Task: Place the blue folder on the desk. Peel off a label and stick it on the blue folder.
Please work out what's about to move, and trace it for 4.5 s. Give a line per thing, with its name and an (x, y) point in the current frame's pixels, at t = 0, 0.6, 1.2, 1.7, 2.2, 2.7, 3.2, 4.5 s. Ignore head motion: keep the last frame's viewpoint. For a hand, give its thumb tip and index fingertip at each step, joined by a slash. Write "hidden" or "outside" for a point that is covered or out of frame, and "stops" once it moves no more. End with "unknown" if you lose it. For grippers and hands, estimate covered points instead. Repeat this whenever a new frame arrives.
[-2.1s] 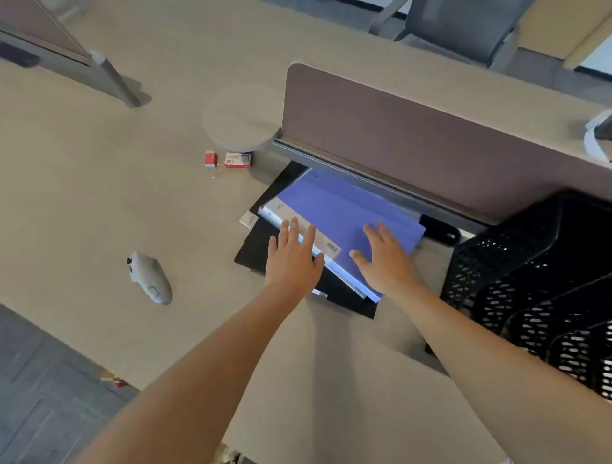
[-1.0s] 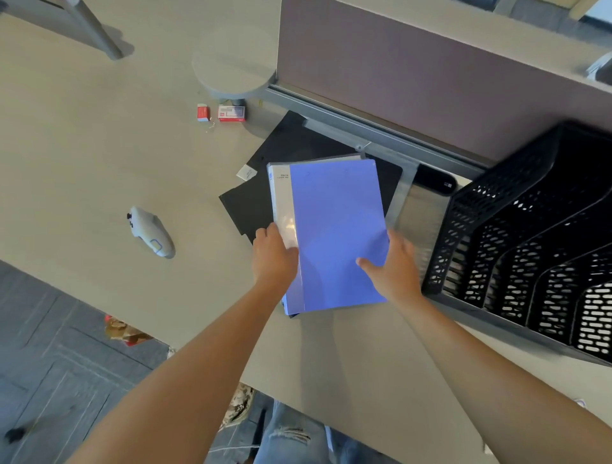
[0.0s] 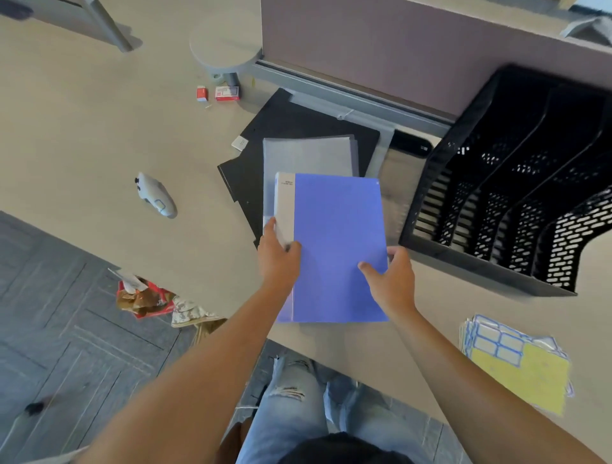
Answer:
blue folder: (333, 247) (356, 316) (366, 322) (371, 333) (383, 367) stops
partly used yellow label sheet: (521, 365) (521, 365) (521, 365) (521, 365) (521, 365) (521, 365) (523, 380) (497, 411)
left hand: (291, 244)/(273, 219) (317, 307)/(310, 284) (365, 317)/(361, 283) (384, 327)/(380, 294) (401, 351)/(403, 323) (491, 379)/(489, 343) (499, 378)/(496, 336) (483, 387)/(493, 390)
right hand: (363, 263)/(382, 255) (393, 320)/(403, 320) (403, 343)/(423, 335) (404, 346)/(423, 324) (419, 373)/(435, 353) (503, 399)/(524, 382) (504, 417)/(525, 401) (517, 404)/(515, 401)

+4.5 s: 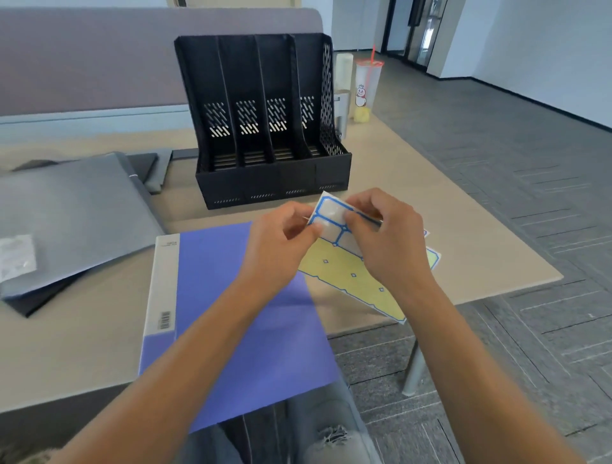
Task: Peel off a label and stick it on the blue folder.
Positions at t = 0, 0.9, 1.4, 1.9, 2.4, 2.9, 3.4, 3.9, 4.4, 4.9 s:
partly used yellow label sheet: (365, 260) (305, 257) (307, 270) (310, 271) (308, 267) (308, 269) (303, 257) (342, 248) (448, 262) (387, 269)
small white label with blue border: (332, 209) (285, 218) (287, 234) (292, 239) (292, 241) (297, 242) (291, 243) (364, 228) (509, 222) (382, 236)
left hand: (316, 225)/(323, 217) (270, 238)/(276, 228) (275, 249)/(283, 241) (278, 249)/(290, 242) (276, 253)/(286, 246) (278, 247)/(283, 247) (279, 253)/(286, 247) (323, 231)/(331, 227) (403, 214)/(412, 210) (351, 227)/(355, 226)
right hand: (351, 215)/(345, 210) (291, 233)/(287, 221) (292, 241)/(291, 233) (302, 238)/(297, 234) (302, 241)/(300, 244) (304, 244)/(303, 248) (295, 248)/(294, 247) (373, 226)/(372, 233) (522, 218)/(521, 228) (388, 234)/(387, 239)

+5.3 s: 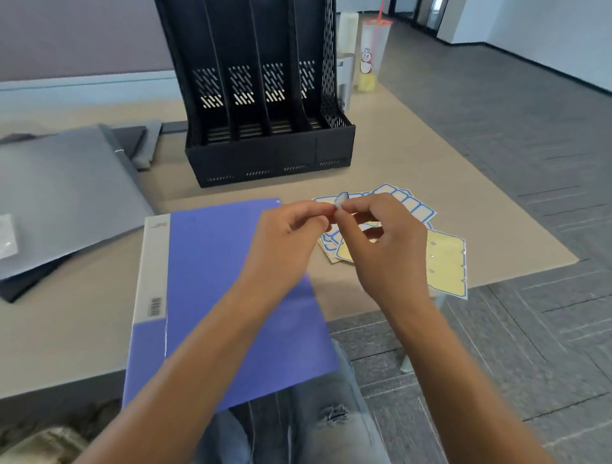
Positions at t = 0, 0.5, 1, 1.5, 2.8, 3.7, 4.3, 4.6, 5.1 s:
blue folder: (227, 297) (227, 297) (227, 297) (229, 293) (208, 178) (227, 189) (225, 199) (226, 196) (220, 201)
small white label with blue border: (341, 201) (246, 242) (237, 250) (235, 270) (279, 126) (348, 71) (350, 35) (346, 34) (344, 37)
left hand: (318, 220)/(339, 211) (244, 241)/(242, 247) (187, 255)/(170, 243) (169, 249)/(144, 237) (185, 15)/outside outside (291, 10)/outside (281, 17)/outside (291, 7)/outside
right hand: (343, 211)/(340, 208) (267, 240)/(271, 229) (249, 241)/(251, 248) (246, 263)/(248, 265) (295, 128)/(294, 127) (367, 64)/(376, 84) (385, 28)/(389, 55) (376, 29)/(380, 56) (371, 35)/(379, 64)

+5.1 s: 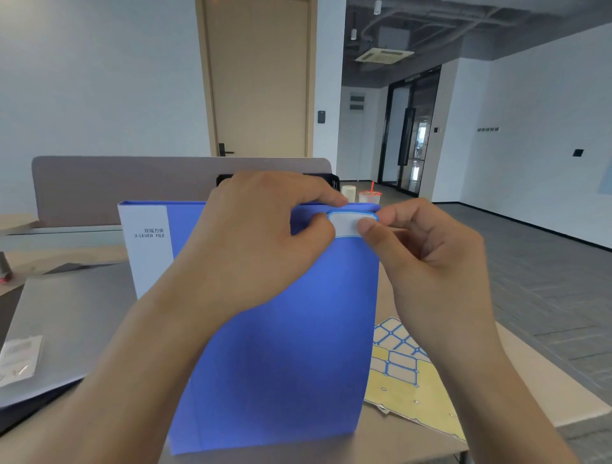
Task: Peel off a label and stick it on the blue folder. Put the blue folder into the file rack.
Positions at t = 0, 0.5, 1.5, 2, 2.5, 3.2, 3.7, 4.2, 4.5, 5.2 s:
blue folder: (263, 325) (262, 325) (261, 325) (261, 326) (264, 324) (261, 328) (263, 327) (266, 331) (250, 315) (273, 251)
small white label with blue border: (352, 224) (352, 223) (350, 222) (349, 221) (349, 220) (347, 219) (346, 219) (342, 217) (324, 216) (338, 149)
left hand: (323, 213)/(351, 197) (331, 215)/(349, 198) (326, 214)/(346, 196) (325, 214)/(343, 196) (332, 203)/(337, 198) (326, 218)/(337, 203) (323, 213)/(333, 201) (262, 247)/(237, 178) (186, 297)/(154, 269) (219, 252)/(191, 219)
right hand: (368, 222)/(374, 237) (369, 222)/(372, 233) (366, 217)/(372, 230) (368, 215)/(401, 208) (370, 212)/(392, 204) (364, 227)/(387, 208) (361, 236)/(382, 211) (333, 292)/(327, 286) (315, 286)/(313, 281) (321, 280)/(320, 261)

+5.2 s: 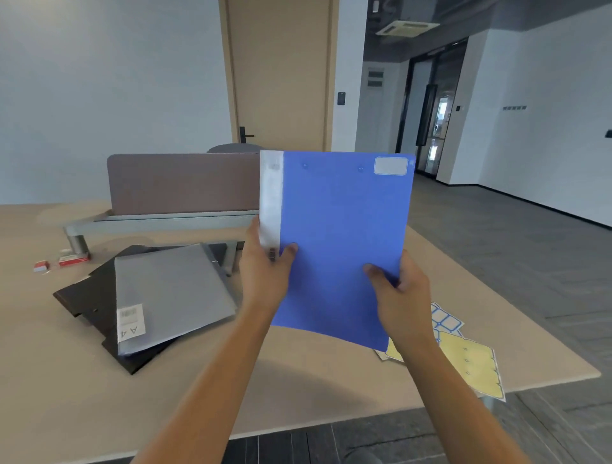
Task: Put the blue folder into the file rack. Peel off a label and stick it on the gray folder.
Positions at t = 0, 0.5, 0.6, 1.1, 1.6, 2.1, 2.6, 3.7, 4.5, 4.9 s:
blue folder: (335, 244) (336, 211) (331, 206) (312, 182) (286, 186) (270, 185) (274, 209) stops
small white label with blue border: (390, 166) (373, 143) (363, 136) (330, 121) (290, 135) (258, 138) (270, 173) (261, 176) hidden hidden
left hand: (291, 244)/(268, 218) (288, 243)/(275, 225) (281, 248)/(272, 226) (283, 262)/(274, 245) (277, 267)/(263, 245) (278, 268)/(264, 245) (278, 271)/(265, 247) (279, 272)/(268, 248) (240, 289)/(231, 268) (175, 334)/(163, 309)
right hand: (373, 267)/(373, 253) (355, 225)/(356, 219) (350, 216)/(351, 210) (324, 198)/(326, 192) (295, 201)/(294, 196) (271, 204)/(272, 197) (270, 230)/(273, 219) (265, 236)/(271, 205) (252, 268)/(259, 253) (207, 319)/(218, 303)

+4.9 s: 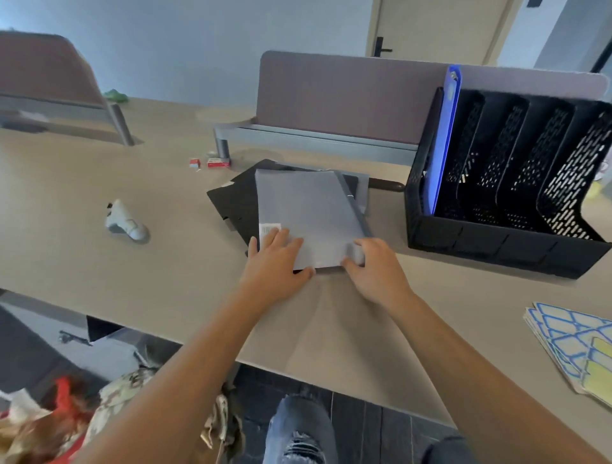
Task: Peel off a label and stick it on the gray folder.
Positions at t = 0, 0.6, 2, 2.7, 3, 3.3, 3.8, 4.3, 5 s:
translucent gray A4 folder: (308, 218) (319, 243) (468, 359) (457, 354) stops
partly used yellow label sheet: (599, 373) (599, 373) (599, 373) (596, 399) (600, 397) (602, 387) (605, 367) (588, 370) (592, 379)
black folder: (243, 206) (251, 216) (273, 235) stops
left hand: (312, 266)/(301, 235) (318, 287)/(308, 263) (585, 388)/(551, 350) outside/(602, 369) outside outside outside outside outside
right hand: (343, 259)/(354, 245) (359, 297)/(371, 280) outside outside outside outside outside outside outside

